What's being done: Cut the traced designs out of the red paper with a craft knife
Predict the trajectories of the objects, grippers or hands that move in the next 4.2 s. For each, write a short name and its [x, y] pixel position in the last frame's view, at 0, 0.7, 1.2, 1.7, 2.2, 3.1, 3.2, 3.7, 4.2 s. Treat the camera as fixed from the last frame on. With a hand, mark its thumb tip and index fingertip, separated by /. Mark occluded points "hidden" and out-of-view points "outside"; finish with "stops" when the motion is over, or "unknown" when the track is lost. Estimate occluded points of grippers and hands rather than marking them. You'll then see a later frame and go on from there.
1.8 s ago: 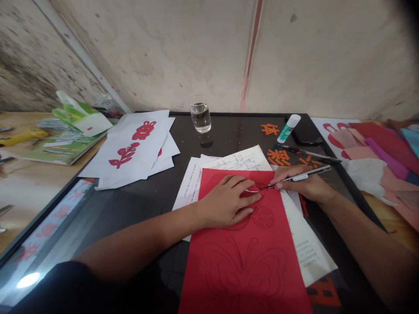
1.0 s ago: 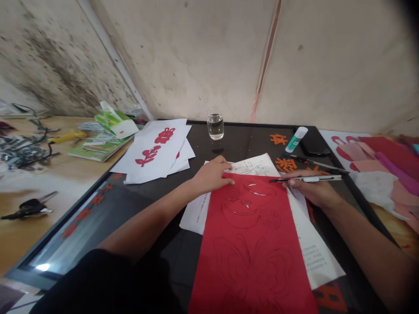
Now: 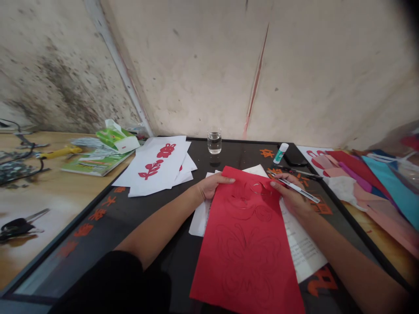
red paper with traced designs: [247, 231] [246, 233] [251, 259] [250, 250] stops
silver craft knife: [296, 188] [297, 188] [303, 187] [273, 191] [269, 198] [269, 205] [269, 205] [271, 208] [276, 196]
left hand: [236, 181]/[240, 181] [235, 175]/[239, 181] [224, 198]/[227, 180] [232, 215]/[240, 206] stops
right hand: [270, 182]/[275, 178] [272, 185]/[276, 178] [289, 173]/[273, 169] [252, 195]/[250, 194] [247, 197]/[246, 197] [247, 199]/[244, 201] [247, 200]/[245, 201] [249, 203]/[245, 202] [253, 194]/[253, 197]

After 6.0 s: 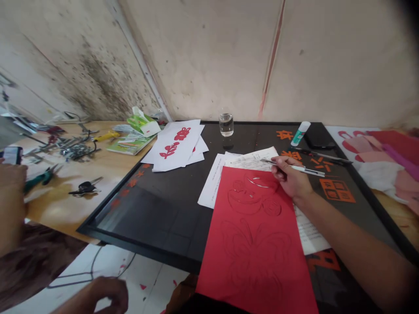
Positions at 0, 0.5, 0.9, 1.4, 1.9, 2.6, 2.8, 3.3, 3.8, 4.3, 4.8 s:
red paper with traced designs: [254, 230] [254, 230] [258, 225] [258, 226] [261, 224] [257, 217] [259, 219] [270, 216] [265, 207] stops
silver craft knife: [297, 168] [338, 181] [313, 208] [297, 202] [305, 201] [317, 209] [319, 211] [338, 210] [343, 212] stops
right hand: [275, 160]/[273, 162] [311, 168]/[308, 169] [290, 196]/[285, 183] [278, 205]/[281, 184] [289, 198]/[292, 181] [291, 197]/[291, 186] [291, 197]/[292, 186] [300, 192]/[306, 185] [304, 191]/[308, 186] stops

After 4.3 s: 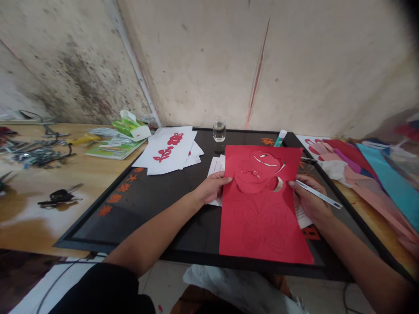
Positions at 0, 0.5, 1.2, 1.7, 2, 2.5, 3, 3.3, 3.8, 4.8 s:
red paper with traced designs: [262, 201] [260, 200] [258, 202] [258, 202] [259, 202] [259, 203] [260, 208] [260, 209] [263, 215] [263, 213]
left hand: [235, 179]/[236, 175] [236, 176]/[236, 174] [234, 176]/[235, 174] [234, 176]/[235, 174] [234, 176]/[235, 175] [234, 174]/[234, 173] [235, 176]/[235, 176] [233, 173]/[235, 176] [238, 186]/[239, 182] [239, 186]/[238, 179]

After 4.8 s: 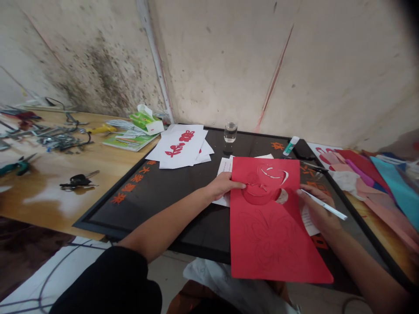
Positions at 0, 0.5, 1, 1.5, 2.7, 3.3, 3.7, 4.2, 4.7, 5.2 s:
red paper with traced designs: [270, 216] [270, 217] [259, 204] [257, 198] [257, 199] [259, 203] stops
silver craft knife: [323, 204] [299, 173] [260, 164] [257, 166] [271, 154] [267, 164] [268, 163] [258, 155] [265, 159] [264, 161]
left hand: [250, 188]/[248, 181] [244, 181]/[244, 180] [233, 174]/[239, 160] [235, 173]/[240, 162] [232, 171]/[232, 155] [242, 188]/[246, 181] [241, 185]/[239, 177] [240, 183]/[240, 177] [248, 196]/[245, 179] [246, 194]/[244, 178]
right hand: [299, 191]/[298, 184] [273, 173]/[271, 166] [249, 172]/[245, 171] [246, 174]/[244, 173] [261, 158]/[256, 156] [253, 164]/[254, 168] [255, 166]/[254, 166] [248, 163]/[246, 165] [251, 161]/[250, 164] [251, 163]/[250, 167]

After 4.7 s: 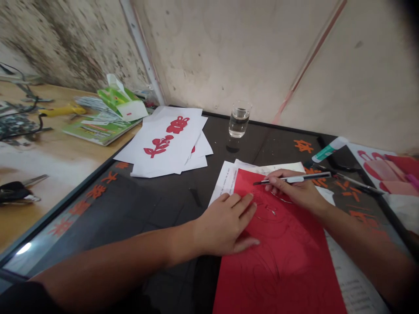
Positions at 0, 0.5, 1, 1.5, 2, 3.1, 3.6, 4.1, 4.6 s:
red paper with traced designs: [275, 244] [275, 244] [275, 244] [275, 244] [275, 244] [275, 244] [275, 244] [275, 244] [286, 275]
silver craft knife: [293, 179] [291, 181] [292, 183] [296, 184] [301, 186] [306, 204] [310, 208] [322, 193] [353, 220]
white printed sheet: [225, 181] [225, 181] [225, 181] [225, 181] [225, 181] [225, 181] [225, 181] [225, 181] [216, 223]
left hand: [260, 242]/[256, 206] [257, 234]/[255, 200] [257, 234]/[255, 200] [256, 234]/[255, 201] [257, 229]/[255, 197] [257, 222]/[259, 194] [257, 222]/[259, 194] [249, 214]/[248, 199] [236, 225]/[243, 204]
right hand: [269, 178]/[267, 181] [268, 182]/[266, 185] [269, 186]/[266, 186] [272, 186]/[270, 187] [274, 184]/[276, 192] [277, 194]/[276, 198] [279, 196]/[280, 202] [290, 180]/[289, 188] [318, 197]/[310, 190]

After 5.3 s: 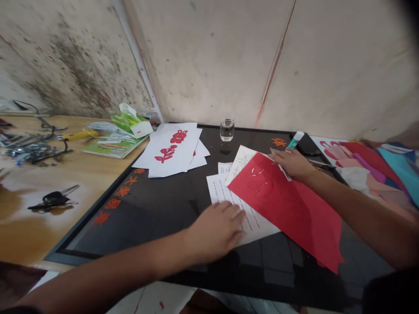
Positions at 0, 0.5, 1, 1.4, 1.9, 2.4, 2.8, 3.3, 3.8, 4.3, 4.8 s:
red paper with traced designs: [291, 202] [283, 204] [264, 184] [268, 167] [273, 163] stops
silver craft knife: [282, 167] [281, 197] [264, 176] [291, 157] [285, 170] [286, 137] [288, 118] [258, 125] [284, 162] [290, 165] [288, 171]
green and white glue stick: [295, 141] [295, 141] [295, 141] [295, 141] [295, 141] [284, 130] [277, 122] [253, 126] stops
white printed sheet: [239, 209] [249, 243] [264, 234] [265, 208] stops
cream printed backing paper: [242, 161] [254, 164] [236, 157] [240, 146] stops
left hand: [237, 234]/[241, 214] [243, 265]/[231, 245] [245, 218]/[246, 198] [255, 197]/[254, 178] [252, 184]/[250, 169] [254, 183]/[252, 169] [254, 182]/[253, 169] [253, 182]/[252, 166] [254, 182]/[250, 165] [253, 182]/[251, 164] [253, 183]/[246, 165]
right hand: [277, 163]/[271, 158] [271, 193]/[262, 188] [258, 178]/[252, 171] [275, 156]/[268, 148] [267, 168]/[263, 168] unknown

